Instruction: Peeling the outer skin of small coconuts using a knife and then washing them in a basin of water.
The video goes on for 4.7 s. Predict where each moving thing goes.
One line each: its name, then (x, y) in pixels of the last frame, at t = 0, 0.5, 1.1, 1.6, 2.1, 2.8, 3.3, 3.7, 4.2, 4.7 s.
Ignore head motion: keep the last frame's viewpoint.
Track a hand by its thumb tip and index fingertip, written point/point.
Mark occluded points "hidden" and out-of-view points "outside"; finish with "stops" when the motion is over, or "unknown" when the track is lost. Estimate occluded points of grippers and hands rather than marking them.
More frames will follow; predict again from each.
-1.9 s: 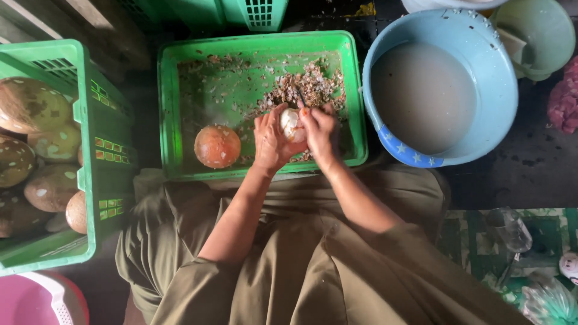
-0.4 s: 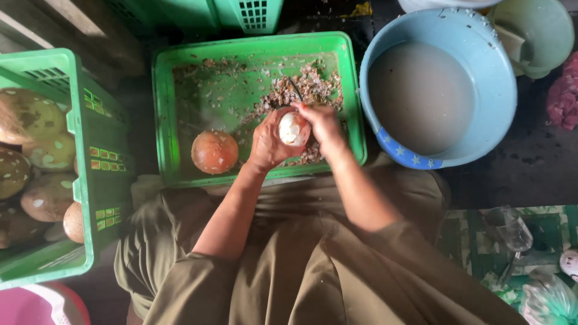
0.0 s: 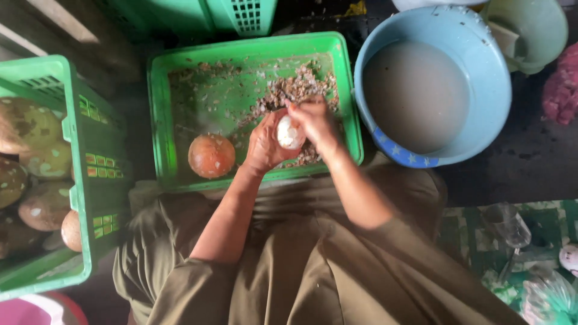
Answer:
black-handled peeler: (290, 102) (304, 92) (290, 94) (300, 107) (297, 99) (302, 109) (270, 123) (295, 96) (273, 114) (306, 94)
left hand: (303, 147)/(289, 111) (312, 149)/(288, 100) (303, 152)/(292, 110) (304, 143)/(290, 106) (306, 148)/(270, 98) (304, 145)/(286, 109) (302, 138)/(288, 112) (306, 146)/(289, 112) (266, 125)/(272, 128) (306, 155)/(287, 101)
right hand: (288, 107)/(291, 119) (299, 103)/(295, 111) (288, 104)/(290, 116) (293, 114)/(292, 124) (298, 110)/(300, 113) (289, 116)/(293, 123) (277, 134)/(279, 133) (292, 105)/(294, 120) (278, 125)/(280, 124) (304, 101)/(297, 103)

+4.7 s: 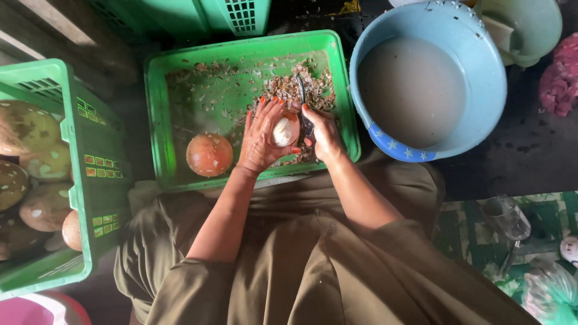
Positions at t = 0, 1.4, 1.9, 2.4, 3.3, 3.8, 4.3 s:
small peeled coconut: (284, 130) (284, 120) (291, 127) (289, 125) (335, 95) (388, 90) (393, 87)
black-handled peeler: (302, 94) (261, 128) (299, 93) (295, 91) (330, 122) stops
left hand: (304, 154)/(283, 101) (301, 129)/(287, 103) (302, 146)/(293, 105) (301, 143)/(289, 107) (318, 69)/(331, 62) (386, 101)/(394, 82) (400, 71)/(410, 70)
right hand: (300, 101)/(294, 102) (271, 135)/(268, 121) (294, 91)/(296, 110) (295, 102)/(294, 114) (358, 95)/(357, 91) (409, 90)/(402, 80) (394, 91)/(398, 80)

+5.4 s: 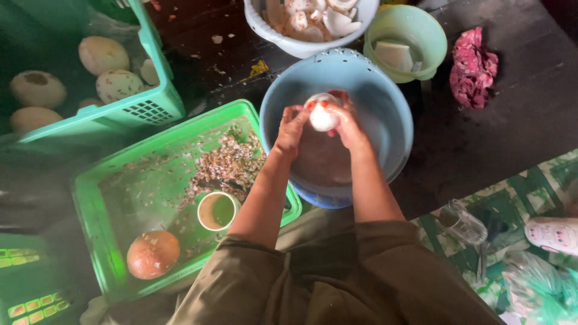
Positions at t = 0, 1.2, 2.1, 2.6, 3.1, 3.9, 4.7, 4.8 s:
small peeled coconut: (322, 112) (308, 127) (317, 140) (305, 140) hidden hidden hidden hidden
large white coconut piece: hidden hidden hidden hidden (324, 127) (331, 113) (242, 175) (224, 186)
white coconut half: hidden hidden hidden hidden (298, 154) hidden (211, 222) (207, 225)
left hand: (313, 106)/(305, 109) (325, 150)/(308, 117) (324, 144)/(309, 125) (307, 141)/(292, 105) (300, 142)/(303, 127) (306, 127)/(306, 123) (232, 204)/(206, 177) (227, 209)/(208, 177)
right hand: (321, 104)/(327, 94) (305, 114)/(309, 114) (307, 112)/(319, 107) (311, 164)/(295, 122) (320, 123)/(319, 114) (341, 106)/(336, 96) (254, 165)/(243, 152) (240, 180)/(223, 167)

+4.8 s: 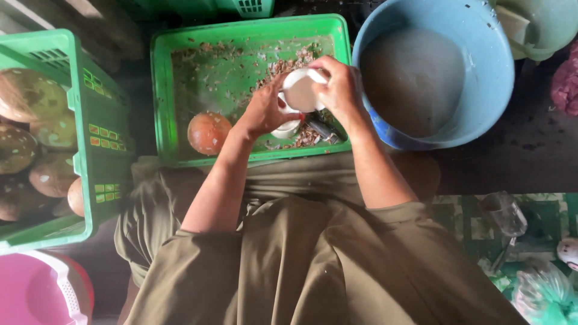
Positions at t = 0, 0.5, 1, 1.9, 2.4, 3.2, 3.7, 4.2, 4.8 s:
large white coconut piece: (303, 90) (246, 88) (250, 79) (263, 71) (290, 58) (291, 72) (327, 56) (380, 81) (384, 34)
small coconut piece with brown skin: hidden hidden hidden hidden hidden hidden (407, 56) (423, 52) (443, 48)
black-handled peeler: (321, 127) (315, 103) (334, 113) (338, 119) stops
long knife with dark handle: hidden hidden hidden hidden hidden (329, 36) (433, 49) (429, 53) (424, 59)
left hand: (294, 115)/(289, 77) (251, 100)/(243, 93) (238, 88)/(241, 89) (264, 79)/(257, 77) (278, 69)/(270, 61) (282, 77)/(272, 66) (334, 59)/(332, 58) (372, 88)/(377, 84) (380, 44)/(382, 12)
right hand: (322, 89)/(312, 69) (315, 116)/(311, 95) (326, 93)/(324, 100) (415, 90)/(427, 78) (360, 77)/(363, 61) (319, 78)/(327, 64) (397, 62)/(408, 61) (404, 88)/(402, 91) (421, 45)/(416, 44)

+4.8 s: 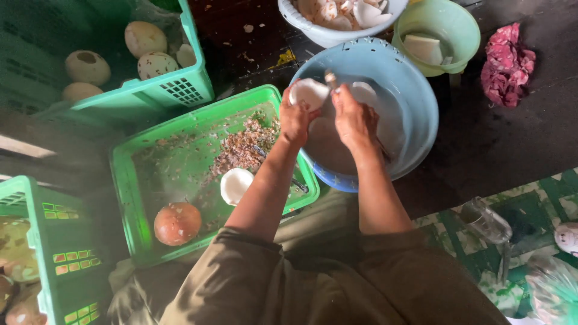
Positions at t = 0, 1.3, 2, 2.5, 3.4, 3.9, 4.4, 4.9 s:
large white coconut piece: (309, 94) (304, 99) (305, 100) (298, 104) (326, 97) (339, 94) (339, 24) hidden
long knife with dark handle: (350, 107) (344, 124) (348, 131) (338, 127) (370, 112) (385, 106) (392, 91) (381, 89)
left hand: (309, 104)/(300, 77) (283, 75)/(305, 77) (300, 70)/(310, 76) (296, 73)/(307, 74) (348, 117)/(347, 103) (326, 100)/(337, 82) (356, 46)/(330, 29) (337, 132)/(336, 134)
right hand: (342, 97)/(340, 96) (313, 110)/(315, 114) (321, 114)/(320, 113) (311, 117)/(315, 123) (365, 119)/(371, 114) (380, 99)/(377, 92) (383, 101)/(378, 99) (375, 95)/(375, 100)

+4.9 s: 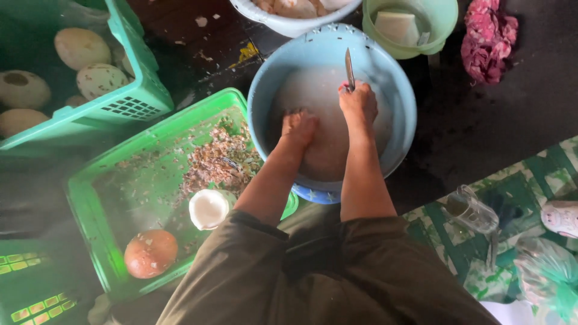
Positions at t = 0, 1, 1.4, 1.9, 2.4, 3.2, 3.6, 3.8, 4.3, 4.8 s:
white coconut half: (209, 209) (209, 209) (209, 209) (209, 209) (209, 209) (202, 212) (208, 148) (249, 126) (253, 111) (247, 103)
small coconut piece with brown skin: hidden (261, 97) (266, 99) (268, 110) (213, 140) (151, 173) stops
long knife with dark handle: (350, 77) (319, 123) (313, 102) (301, 101) (316, 109) (322, 114) (281, 92) (279, 102) (305, 132) (301, 146)
left hand: (312, 125)/(312, 126) (243, 81)/(261, 75) (261, 92)/(267, 68) (287, 129)/(254, 76) (189, 176)/(169, 162) (196, 199)/(190, 192) (216, 155)/(198, 129) (254, 120)/(250, 104) (254, 92)/(249, 82) (253, 90)/(251, 78)
right hand: (345, 84)/(346, 88) (280, 113)/(285, 117) (300, 103)/(300, 109) (287, 111)/(287, 110) (309, 115)/(308, 118) (313, 114)/(312, 106) (273, 104)/(278, 101) (257, 110)/(269, 99) (278, 118)/(279, 105) (266, 127)/(268, 126)

